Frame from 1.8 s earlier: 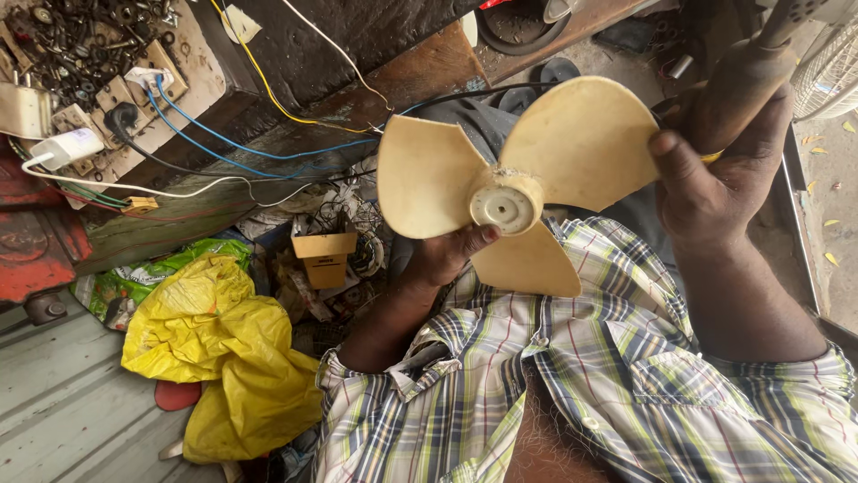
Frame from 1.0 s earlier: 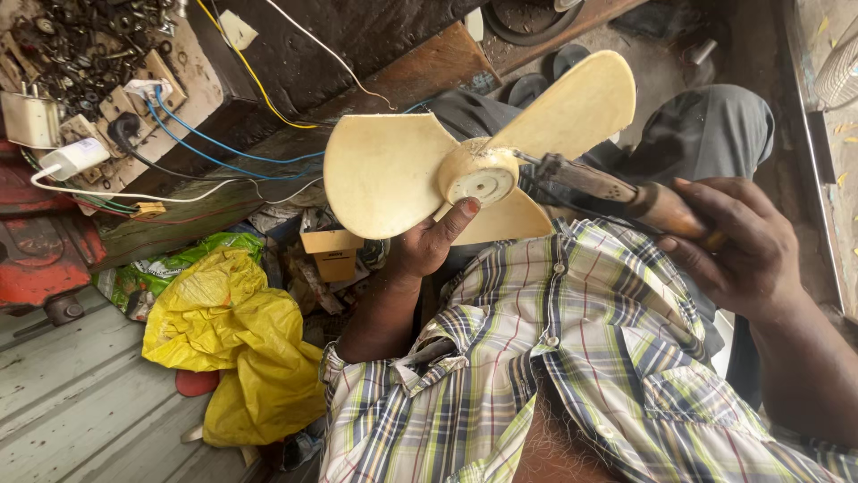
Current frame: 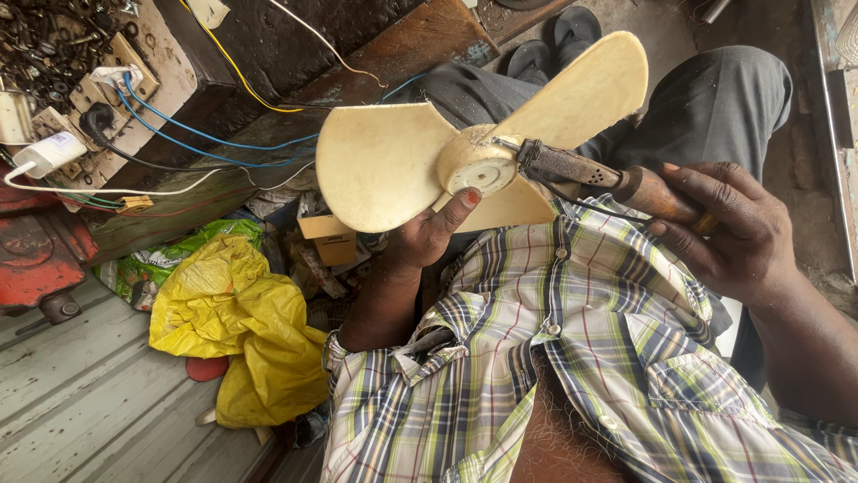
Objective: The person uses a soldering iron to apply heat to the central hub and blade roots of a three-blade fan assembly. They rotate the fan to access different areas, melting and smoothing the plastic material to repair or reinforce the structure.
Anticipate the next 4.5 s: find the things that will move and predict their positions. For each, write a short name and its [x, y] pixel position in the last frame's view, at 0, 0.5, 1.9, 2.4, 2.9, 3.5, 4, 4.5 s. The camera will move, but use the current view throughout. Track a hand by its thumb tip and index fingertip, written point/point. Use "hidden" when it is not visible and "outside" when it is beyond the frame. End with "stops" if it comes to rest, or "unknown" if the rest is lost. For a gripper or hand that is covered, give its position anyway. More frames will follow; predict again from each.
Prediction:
cream three-blade fan propeller: [477, 164] [477, 168] [477, 165] [478, 163] [479, 162] [477, 162] [469, 157] [475, 81]
wooden-handled soldering iron: [625, 184] [624, 186] [621, 185] [621, 183] [623, 185] [622, 184] [644, 194] [808, 154]
left hand: [471, 198]/[463, 158] [469, 201]/[464, 163] [470, 198]/[462, 157] [471, 195]/[466, 159] [472, 196]/[465, 155] [470, 193]/[464, 153] [457, 184]/[458, 152] [452, 111]/[451, 57]
right hand: [644, 228]/[668, 167] [652, 228]/[672, 169] [648, 232]/[667, 168] [651, 232]/[667, 168] [653, 235]/[670, 171] [647, 233]/[668, 169] [674, 237]/[700, 179] [787, 222]/[845, 165]

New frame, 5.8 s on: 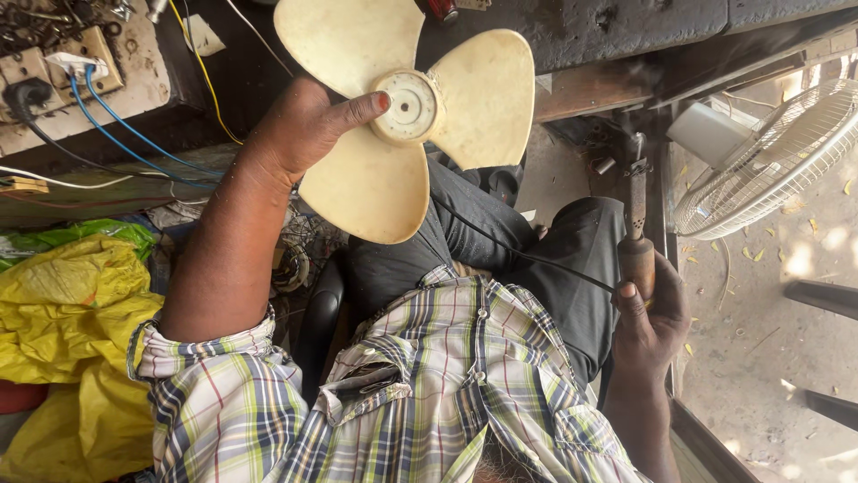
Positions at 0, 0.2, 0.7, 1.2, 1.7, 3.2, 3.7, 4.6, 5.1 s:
cream three-blade fan propeller: [406, 106] [405, 113] [430, 145] [446, 173] [448, 185] [446, 196] stops
wooden-handled soldering iron: [635, 244] [642, 243] [620, 256] [562, 248] stops
left hand: [381, 103]/[387, 73] [379, 112]/[387, 82] [407, 155]/[403, 107] [424, 185]/[423, 143] [429, 202]/[426, 160] [425, 210]/[425, 168] [424, 211]/[425, 171] stops
right hand: [626, 283]/[649, 251] [631, 284]/[654, 254] [606, 295]/[643, 270] [566, 287]/[599, 252] [562, 288]/[592, 253] [557, 290]/[585, 256] [556, 289]/[585, 255] [566, 284]/[591, 255] [565, 290]/[595, 261]

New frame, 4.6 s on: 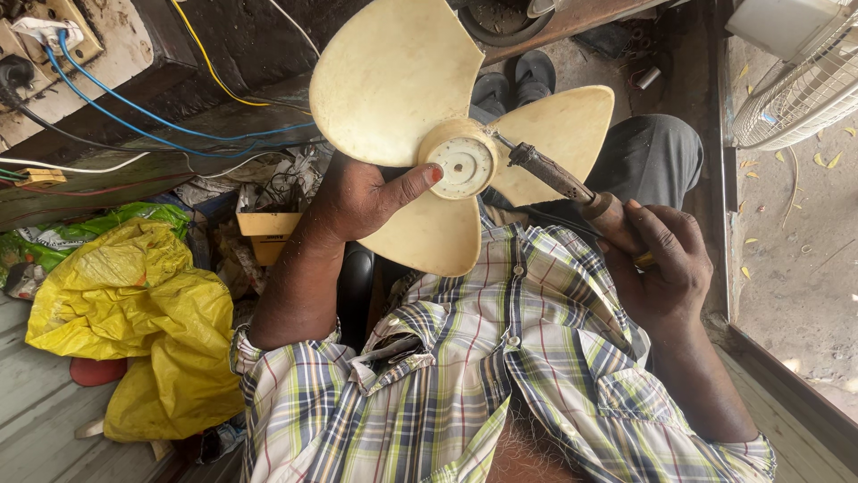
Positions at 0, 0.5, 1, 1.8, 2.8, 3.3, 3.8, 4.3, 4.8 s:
cream three-blade fan propeller: [457, 161] [456, 160] [454, 163] [454, 166] [448, 170] [450, 173] [444, 171] [450, 163] [441, 120]
wooden-handled soldering iron: [594, 204] [595, 206] [594, 207] [593, 206] [593, 208] [595, 208] [604, 217] [613, 216] [627, 216]
left hand: [434, 176]/[433, 134] [431, 175]/[429, 130] [430, 177]/[429, 133] [429, 182]/[427, 136] [422, 184]/[425, 136] [422, 187]/[425, 141] [417, 185]/[420, 142] [428, 187]/[423, 146] [413, 136]/[405, 94]
right hand: [604, 239]/[632, 205] [604, 245]/[637, 211] [599, 245]/[635, 211] [606, 242]/[633, 209] [599, 245]/[632, 211] [604, 242]/[633, 209] [612, 249]/[644, 219] [614, 252]/[652, 219] [625, 255]/[668, 219]

